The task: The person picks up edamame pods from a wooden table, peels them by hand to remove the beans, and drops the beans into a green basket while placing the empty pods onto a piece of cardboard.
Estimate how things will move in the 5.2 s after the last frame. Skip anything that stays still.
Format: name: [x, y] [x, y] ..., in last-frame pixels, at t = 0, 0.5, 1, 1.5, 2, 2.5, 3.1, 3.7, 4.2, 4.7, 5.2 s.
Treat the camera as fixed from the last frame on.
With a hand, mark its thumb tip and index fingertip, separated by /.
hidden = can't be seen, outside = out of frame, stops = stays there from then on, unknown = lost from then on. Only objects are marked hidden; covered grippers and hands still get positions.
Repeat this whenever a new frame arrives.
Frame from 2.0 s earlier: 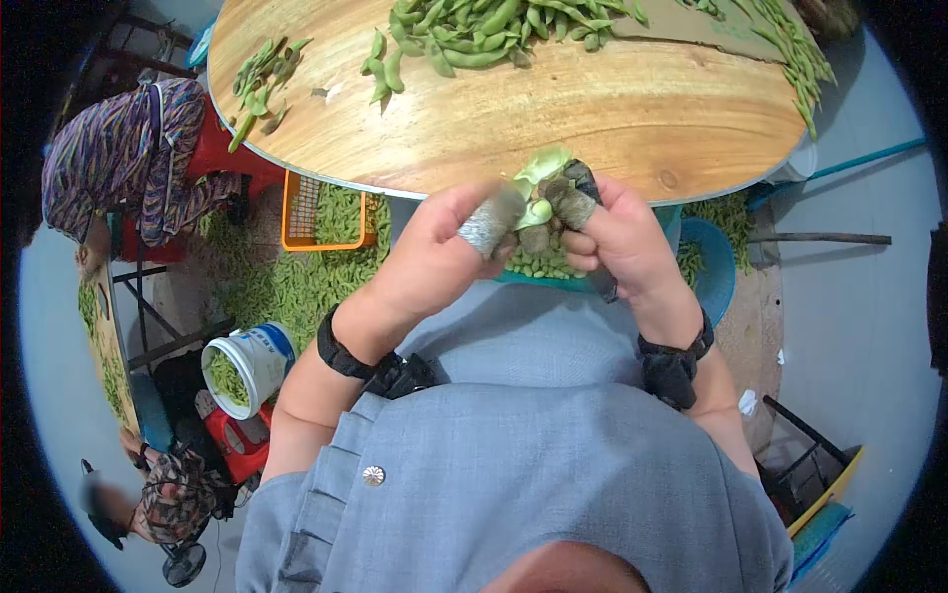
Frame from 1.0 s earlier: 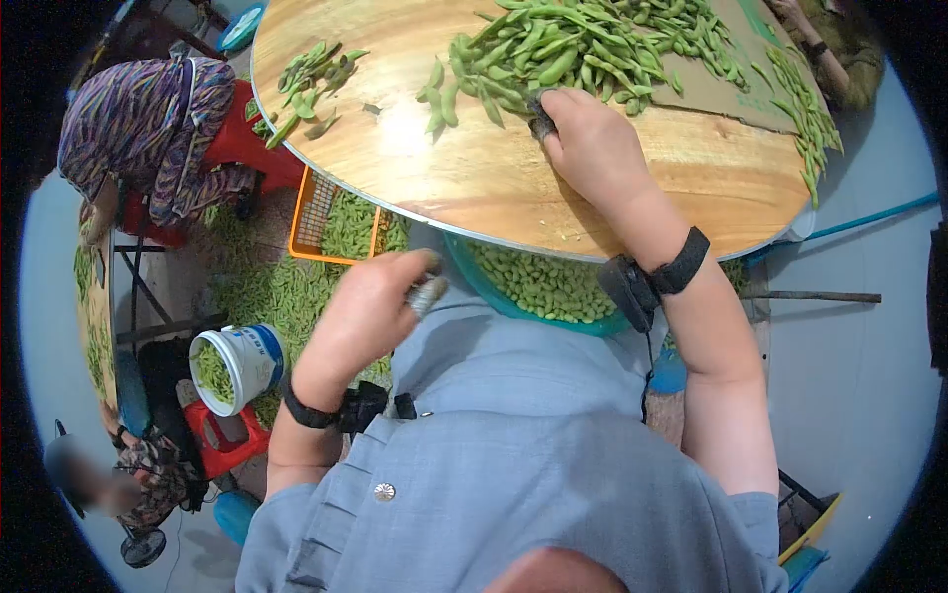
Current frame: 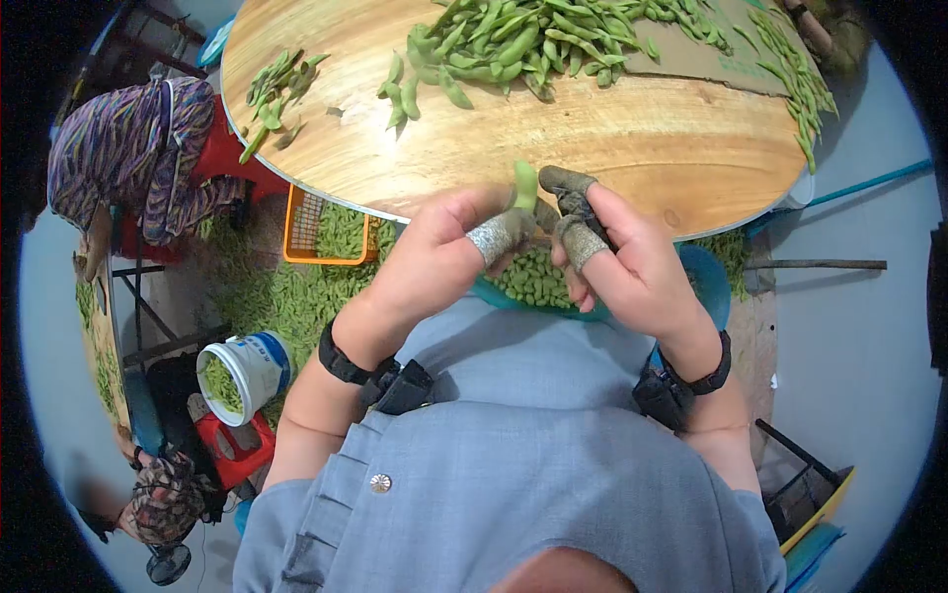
green edamame pod: [524, 187] [539, 217] [544, 215] [552, 226] [585, 259] [565, 280] [474, 234] [527, 309] [363, 257] hidden hidden
green edamame pod: [456, 92] [456, 92] [456, 92] [456, 92] [456, 92] [456, 92] [456, 92] [456, 92] [448, 95] [512, 186] [530, 205]
left hand: [523, 217]/[539, 211] [531, 244]/[518, 225] [515, 243]/[520, 226] [526, 244]/[530, 244] [571, 287]/[573, 269] [527, 286]/[534, 329] [466, 247]/[474, 255] [502, 296]/[501, 314] [375, 273]/[361, 263] [499, 212]/[511, 210] [499, 229]/[509, 215]
right hand: [584, 248]/[552, 189] [574, 251]/[532, 203] [571, 258]/[534, 212] [588, 271]/[560, 236] [599, 261]/[590, 252] [580, 252]/[562, 246] [511, 241]/[506, 223] [535, 296]/[533, 270] [453, 105]/[471, 94] [553, 216]/[533, 182] [568, 234]/[532, 179]

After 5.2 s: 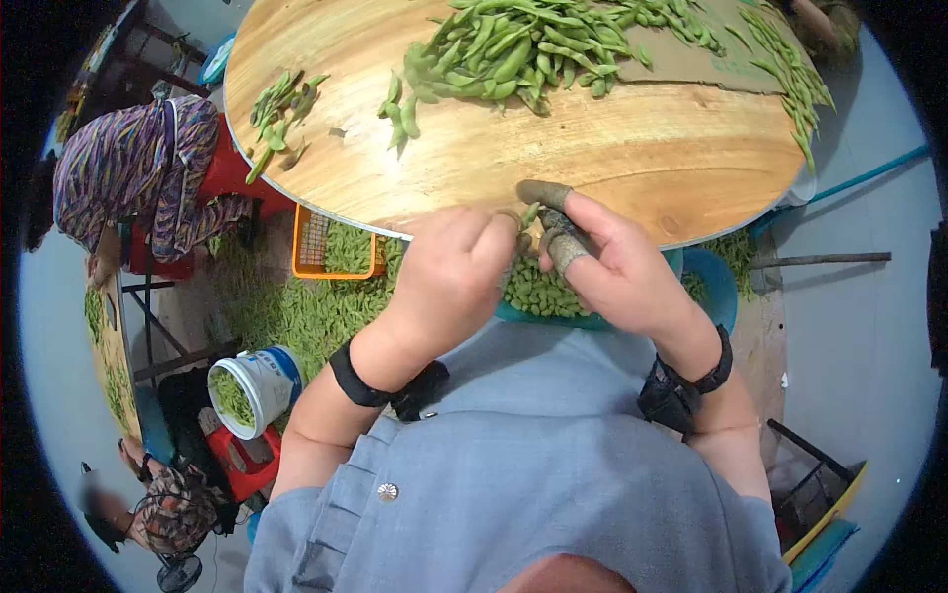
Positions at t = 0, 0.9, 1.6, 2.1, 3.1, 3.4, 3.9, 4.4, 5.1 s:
green edamame pod: [529, 219] [538, 217] [566, 295] [446, 273] hidden hidden hidden hidden hidden
yellowish edamame pod: hidden hidden hidden hidden [561, 199] [573, 204] [568, 210] [571, 232] [566, 243]
left hand: [498, 245]/[507, 231] [532, 230]/[536, 232] [554, 305]/[566, 299] [425, 303]/[437, 272] [544, 235]/[550, 228] [547, 242]/[556, 222] [529, 247]/[546, 223] [548, 260]/[565, 252] [540, 228]/[573, 247]
right hand: [565, 247]/[528, 195] [576, 257]/[549, 217] [578, 294]/[583, 271] [572, 270]/[580, 254] [612, 230]/[586, 198] [609, 247]/[577, 206] [609, 255]/[572, 202] [603, 248]/[566, 219] [611, 254]/[578, 230]

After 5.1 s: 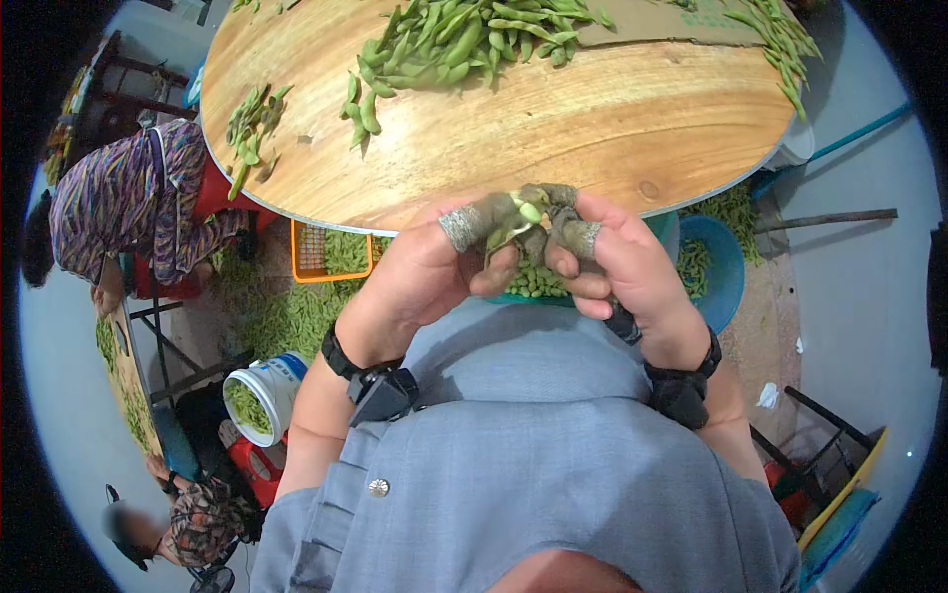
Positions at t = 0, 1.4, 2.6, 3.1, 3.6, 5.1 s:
bunch of green edamame pods: hidden hidden [402, 66] [486, 62] [502, 77] [502, 77]
green edamame pod: hidden hidden hidden hidden [493, 153] [533, 232]
left hand: [491, 207]/[529, 223] [476, 261]/[507, 222] [365, 251]/[350, 214] [444, 52]/[440, 41] [466, 123]/[480, 110] [516, 248]/[522, 254]
right hand: [573, 226]/[535, 204] [572, 260]/[586, 239] [425, 402]/[419, 371] [546, 289]/[550, 267] [529, 172]/[531, 158] [567, 257]/[522, 223]

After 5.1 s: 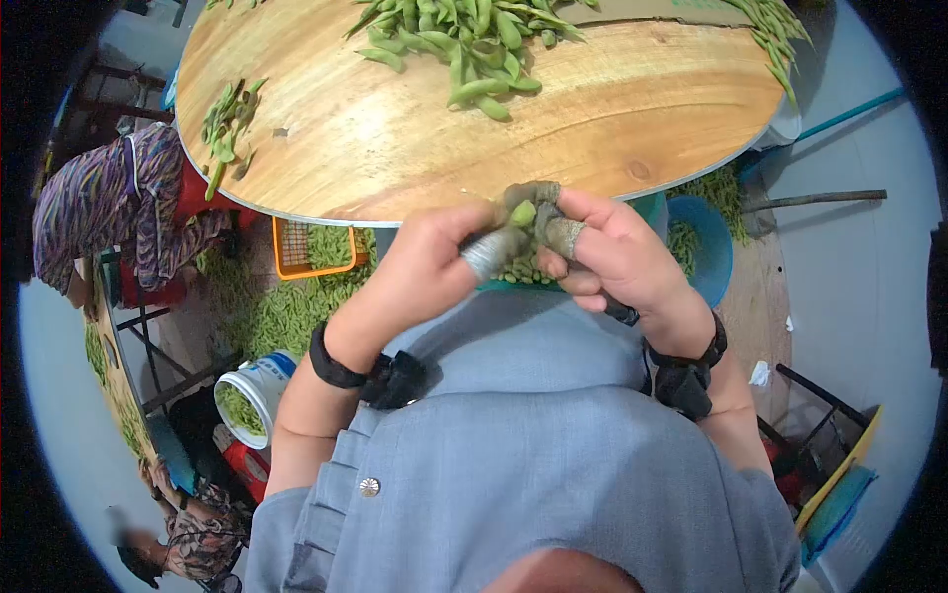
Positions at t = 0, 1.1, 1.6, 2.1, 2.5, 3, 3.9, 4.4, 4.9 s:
green edamame pod: [521, 216] [531, 226] [527, 247] [530, 242] [521, 263] [523, 262] [528, 284] [520, 258] [511, 259]
left hand: [504, 234]/[510, 240] [510, 249]/[514, 245] [494, 224]/[538, 240] [511, 263]/[526, 253] [487, 244]/[513, 260] [496, 272]/[503, 287] [491, 296]/[513, 284] [478, 288]/[500, 258] [472, 268]/[490, 249]
right hand: [559, 242]/[510, 208] [559, 245]/[559, 220] [572, 224]/[556, 224] [564, 246]/[556, 220] [549, 292]/[565, 267] [543, 281]/[563, 256] [536, 271]/[547, 248] [535, 289]/[549, 257] [539, 248]/[541, 214]

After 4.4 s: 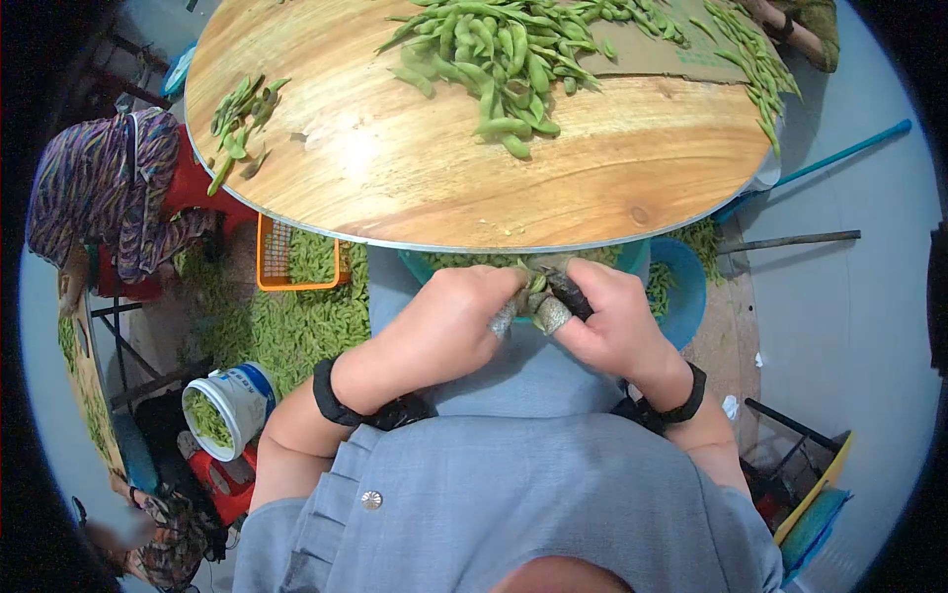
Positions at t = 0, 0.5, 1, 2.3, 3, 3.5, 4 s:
green edamame pod: [535, 288] [526, 289] [528, 319] hidden hidden hidden hidden
green edamame pod: [515, 147] [515, 147] [515, 147] [546, 158] [522, 214] [531, 241] [524, 237]
left hand: [494, 313]/[517, 287] [489, 294]/[506, 278] [500, 305]/[518, 295] [491, 181]/[511, 164] [518, 253]/[521, 237] [523, 277]/[524, 264] [508, 277]/[515, 272]
right hand: [547, 317]/[561, 289] [553, 280]/[557, 249] [543, 282]/[529, 276] [583, 207]/[569, 184] [573, 266]/[538, 217] [582, 278]/[541, 240] [567, 265]/[551, 238]

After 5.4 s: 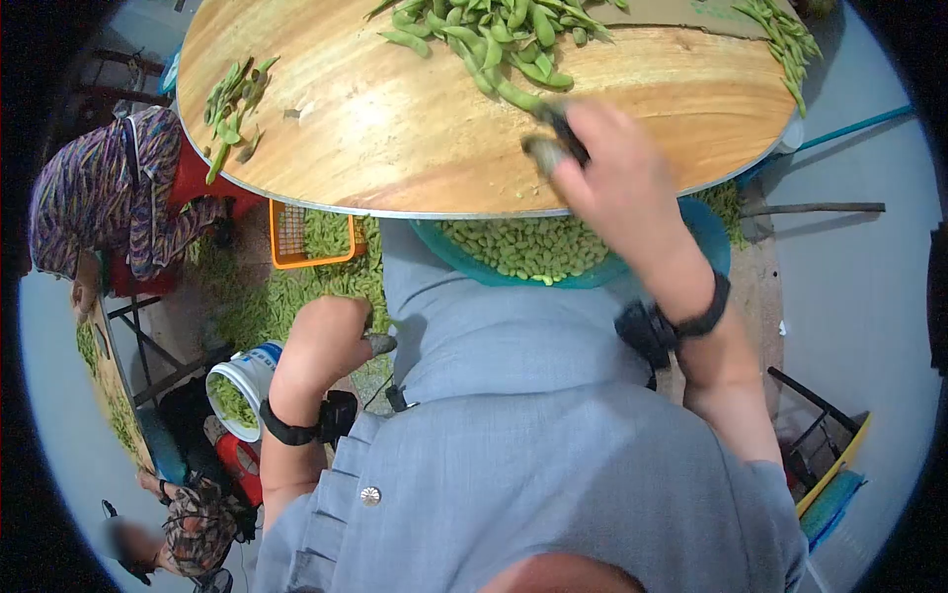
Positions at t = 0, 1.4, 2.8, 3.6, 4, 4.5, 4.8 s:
green edamame pod: [521, 99] [555, 216] [552, 292] [520, 268] [534, 265] [378, 307] hidden
green edamame pod: [547, 79] [547, 79] [547, 79] [547, 79] [547, 79] [544, 78] [551, 154]
left hand: [375, 333]/[357, 330] [532, 258]/[538, 232] [521, 313]/[557, 295] [491, 289]/[500, 289] [502, 273]/[522, 271] [375, 324]/[370, 300] [502, 167]/[529, 117]
right hand: [546, 151]/[551, 124] [595, 248]/[548, 197] [568, 284]/[563, 248] [573, 262]/[588, 241] [546, 283]/[555, 251] [569, 89]/[572, 68] [596, 182]/[589, 144]

